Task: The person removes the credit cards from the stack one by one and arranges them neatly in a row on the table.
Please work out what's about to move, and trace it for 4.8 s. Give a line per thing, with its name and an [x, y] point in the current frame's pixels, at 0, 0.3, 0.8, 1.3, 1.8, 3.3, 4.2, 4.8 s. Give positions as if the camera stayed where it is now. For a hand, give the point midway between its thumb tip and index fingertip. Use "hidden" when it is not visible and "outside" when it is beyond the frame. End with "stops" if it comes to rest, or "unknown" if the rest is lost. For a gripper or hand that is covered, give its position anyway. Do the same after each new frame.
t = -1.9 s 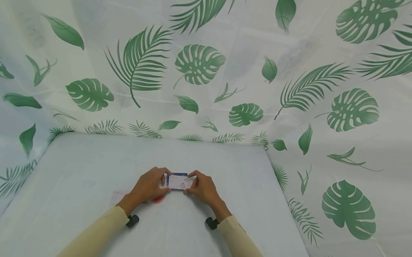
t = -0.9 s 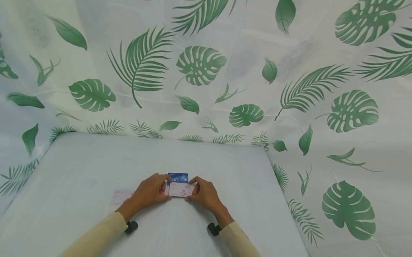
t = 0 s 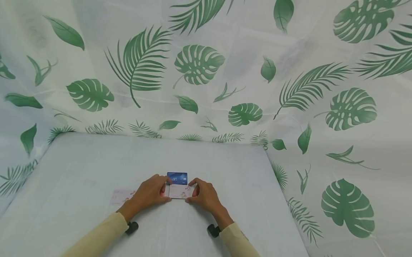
left hand: [179, 191] [179, 191] [179, 192] [179, 193] [179, 195] [173, 191] [174, 178] [177, 178]
right hand: [195, 192] [195, 192] [194, 192] [194, 193] [196, 195] [194, 192] [194, 180] [192, 178]

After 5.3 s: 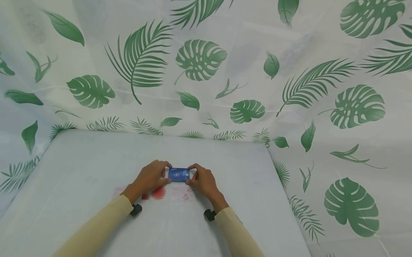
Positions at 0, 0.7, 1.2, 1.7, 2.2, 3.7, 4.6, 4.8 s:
dark blue VIP card: [179, 175] [185, 177] [191, 182] [198, 188] [204, 191] [203, 195] stops
left hand: [179, 174] [185, 176] [191, 181] [198, 186] [203, 190] [200, 188] [187, 179] [184, 178]
right hand: [195, 174] [202, 176] [207, 181] [214, 186] [220, 190] [219, 187] [207, 180] [205, 179]

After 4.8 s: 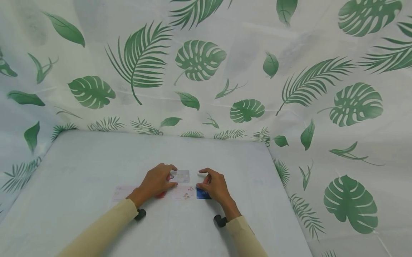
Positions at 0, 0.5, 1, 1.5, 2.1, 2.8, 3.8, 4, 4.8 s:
white patterned card: [180, 176] [180, 176] [180, 175] [180, 174] [179, 173] [185, 173] [196, 174] [199, 175] [208, 179]
left hand: [185, 177] [180, 175] [179, 175] [179, 175] [180, 174] [185, 173] [194, 174] [197, 175] [206, 178]
right hand: [205, 178] [199, 175] [195, 175] [195, 175] [195, 173] [199, 173] [210, 174] [213, 175] [223, 180]

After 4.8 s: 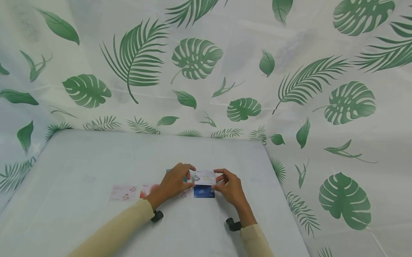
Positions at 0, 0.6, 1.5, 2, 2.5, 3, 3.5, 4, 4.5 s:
white patterned card: [205, 178] [212, 182] [219, 189] [224, 191] [227, 192] [223, 190] stops
left hand: [203, 177] [210, 181] [220, 185] [224, 188] [225, 189] [224, 189] [216, 185] [205, 180] [195, 177]
right hand: [220, 178] [228, 183] [238, 187] [242, 189] [243, 191] [244, 188] [235, 181] [222, 177] [211, 174]

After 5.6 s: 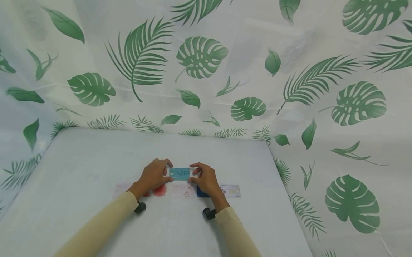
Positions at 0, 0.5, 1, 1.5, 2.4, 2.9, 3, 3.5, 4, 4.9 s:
teal VIP card: [180, 174] [180, 173] [182, 171] [191, 172] [206, 178] [216, 179] [217, 179] [224, 182] [231, 185] [243, 188]
left hand: [180, 173] [179, 173] [183, 172] [191, 171] [206, 176] [213, 177] [214, 177] [222, 180] [229, 183] [241, 186]
right hand: [196, 172] [196, 174] [198, 171] [206, 171] [223, 177] [231, 178] [233, 179] [240, 182] [248, 185] [259, 188]

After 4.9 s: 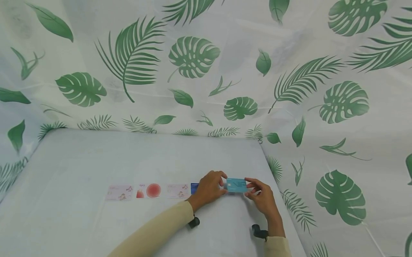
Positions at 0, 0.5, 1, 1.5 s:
teal VIP card: [236, 186] [242, 187] [246, 188] [246, 188]
left hand: [234, 184] [240, 186] stops
right hand: [252, 186] [258, 187] [261, 189] [261, 190]

